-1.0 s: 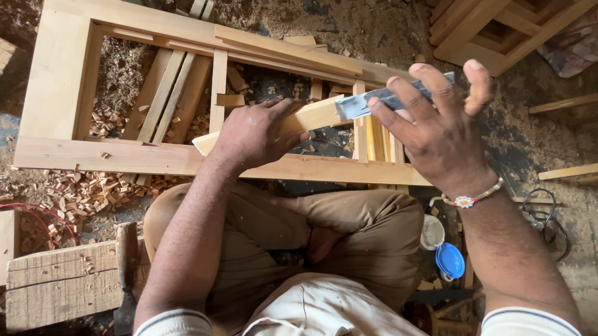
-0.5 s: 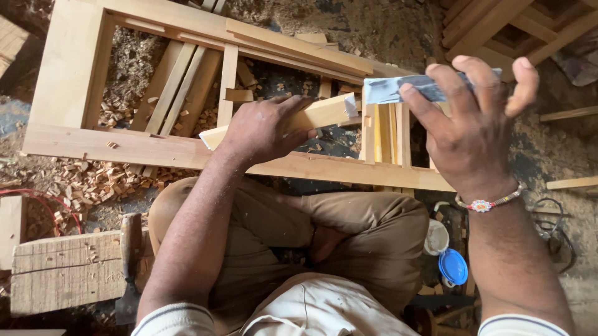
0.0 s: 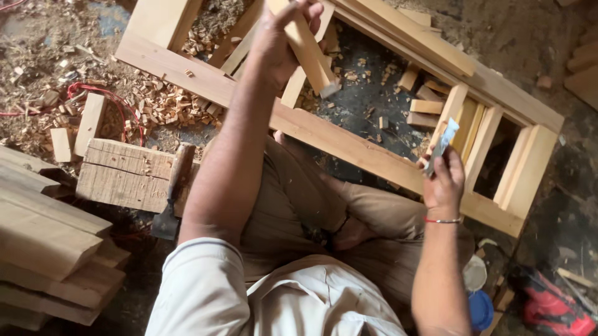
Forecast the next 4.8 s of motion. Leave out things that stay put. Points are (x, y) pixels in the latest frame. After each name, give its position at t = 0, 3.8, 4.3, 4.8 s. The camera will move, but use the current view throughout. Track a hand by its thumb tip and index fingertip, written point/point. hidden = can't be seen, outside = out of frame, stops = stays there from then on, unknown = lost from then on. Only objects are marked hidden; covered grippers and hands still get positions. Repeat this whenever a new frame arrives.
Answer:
short pale wooden slat: (297, 33) hidden (253, 55) (253, 55)
flat metal glue scraper: (441, 147) (420, 148) (410, 153) (415, 145)
right hand: (439, 159)/(443, 144) (421, 162)/(421, 148) (417, 164)/(411, 154) (409, 156)/(417, 149)

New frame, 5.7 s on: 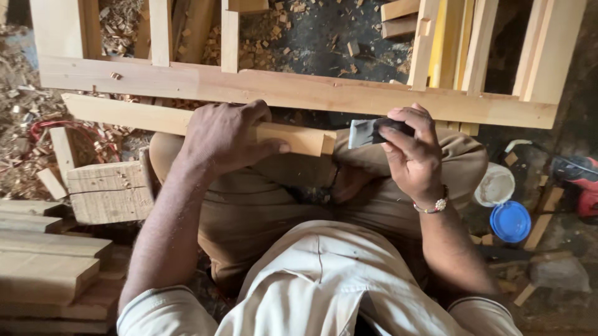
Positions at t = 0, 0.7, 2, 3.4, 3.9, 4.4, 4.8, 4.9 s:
long bevel-ended wooden slat: (198, 123) (189, 125) (210, 109) (283, 58) (282, 58) (280, 56) (282, 62) (280, 61)
flat metal glue scraper: (380, 131) (368, 133) (389, 96) (395, 72) (412, 76) (402, 98) (429, 83) (417, 94)
left hand: (286, 150)/(260, 122) (293, 144)/(259, 121) (284, 128)/(259, 89) (314, 59)/(320, 10) (311, 62)/(318, 14) (306, 63)/(317, 13) (307, 66)/(314, 17) (306, 67)/(313, 16)
right hand: (381, 141)/(383, 130) (383, 141)/(361, 136) (404, 103)/(394, 107) (381, 125)/(405, 90) (388, 130)/(413, 91) (405, 148)/(414, 102) (431, 131)/(433, 86) (430, 131)/(434, 86)

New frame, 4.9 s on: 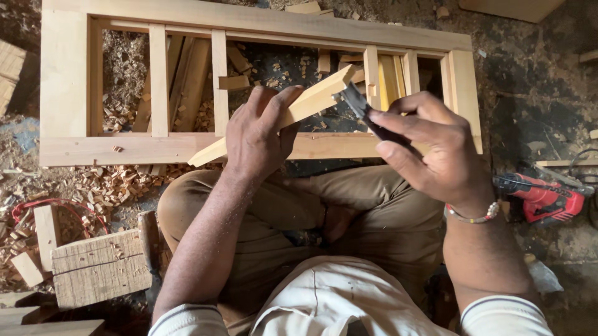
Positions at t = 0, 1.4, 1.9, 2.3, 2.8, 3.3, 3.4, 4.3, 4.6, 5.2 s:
long bevel-ended wooden slat: (274, 118) (243, 148) (237, 149) (235, 153) (234, 154) (261, 101) (206, 124) (210, 133) (211, 139) (200, 136)
flat metal glue scraper: (377, 121) (406, 127) (400, 128) (406, 95) (407, 95) (536, 139) (557, 170) (466, 214) (490, 221) (515, 212)
left hand: (292, 121)/(297, 85) (314, 149)/(294, 113) (312, 148)/(291, 112) (312, 154)/(294, 118) (310, 155)/(293, 121) (283, 142)/(263, 128) (263, 138)/(246, 131) (188, 123)/(190, 126) (187, 126)/(190, 129) (197, 102)/(203, 104)
right hand: (390, 143)/(385, 114) (424, 139)/(398, 132) (416, 138)/(389, 133) (412, 106)/(388, 106) (418, 100)/(387, 103) (532, 157)/(545, 143) (567, 185)/(565, 178) (462, 215)/(465, 214) (497, 220)/(499, 216) (534, 225)/(533, 222)

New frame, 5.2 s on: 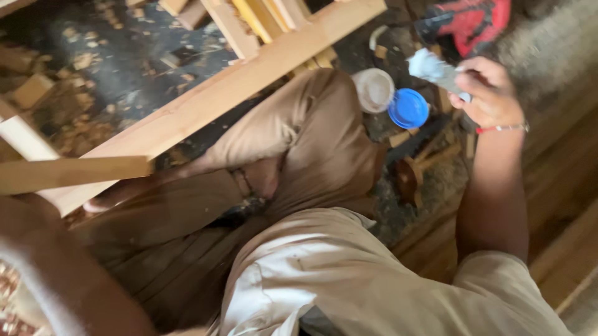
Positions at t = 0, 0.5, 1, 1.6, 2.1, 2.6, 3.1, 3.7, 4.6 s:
long bevel-ended wooden slat: (47, 175) (32, 140) (22, 147) (9, 146) outside outside outside outside outside
flat metal glue scraper: (441, 74) (253, 122) (213, 125) (214, 120) (226, 148) (228, 141) (226, 134) (216, 140) (207, 124)
left hand: outside/(17, 134) outside outside outside outside outside outside outside outside
right hand: (461, 79)/(460, 76) (277, 140)/(275, 121) (237, 135)/(216, 130) (241, 129)/(216, 123) (254, 155)/(235, 138) (243, 133)/(226, 131) (243, 124)/(227, 125) (245, 152)/(223, 136) (230, 139)/(199, 135)

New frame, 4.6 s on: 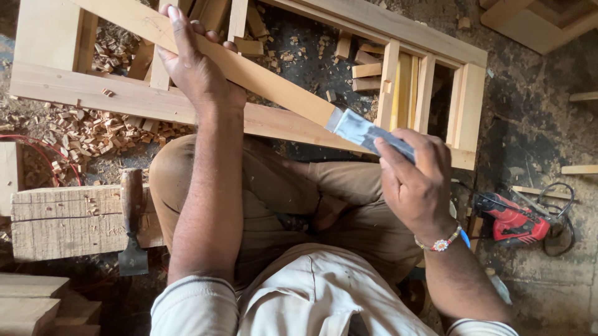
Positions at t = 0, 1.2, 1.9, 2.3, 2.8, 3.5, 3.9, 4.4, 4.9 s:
long bevel-ended wooden slat: (210, 54) (271, 83) (270, 84) (268, 83) (259, 75) (315, 36) (322, 42) (326, 52) (313, 76)
flat metal glue scraper: (376, 138) (375, 151) (367, 141) (370, 150) (411, 122) (402, 67) (432, 89) (446, 124) (561, 84)
left hand: (173, 16)/(170, 14) (264, 35)/(254, 27) (260, 37)/(245, 21) (258, 39)/(242, 18) (236, 22)/(237, 9) (318, 64)/(311, 59) (318, 63)/(305, 51) (315, 66)/(301, 52) (321, 109)/(293, 64)
right hand: (375, 157)/(369, 141) (386, 152)/(360, 163) (374, 146)/(346, 147) (375, 149)/(351, 149) (419, 132)/(400, 130) (391, 135)/(415, 85) (452, 136)/(465, 87) (477, 168)/(479, 118) (589, 100)/(559, 82)

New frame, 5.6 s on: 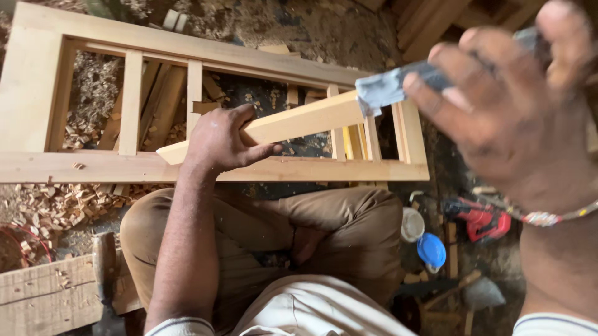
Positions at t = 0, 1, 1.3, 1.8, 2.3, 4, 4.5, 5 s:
long bevel-ended wooden slat: (264, 130) (224, 97) (215, 103) (202, 112) (192, 115) hidden hidden hidden
flat metal glue scraper: (444, 73) (503, 217) (455, 246) (454, 230) (431, 212) (423, 205) (399, 172) hidden
round blue lid: (431, 250) (431, 250) (431, 250) (435, 236) (414, 226) (421, 211) (401, 181) (490, 252)
white plastic glue jar: (410, 224) (410, 224) (410, 224) (410, 224) (410, 224) (410, 224) (403, 178) (472, 242)
left hand: (281, 149)/(251, 121) (227, 151)/(203, 135) (208, 148)/(184, 138) (199, 139)/(176, 139) (192, 143)/(179, 138) (238, 140)/(222, 129) unknown
right hand: (449, 80)/(429, 70) (513, 218)/(507, 213) (444, 247)/(443, 248) (443, 235)/(437, 235) (417, 215)/(428, 225) (411, 216)/(437, 202) (391, 196)/(408, 165) (454, 259)/(491, 250)

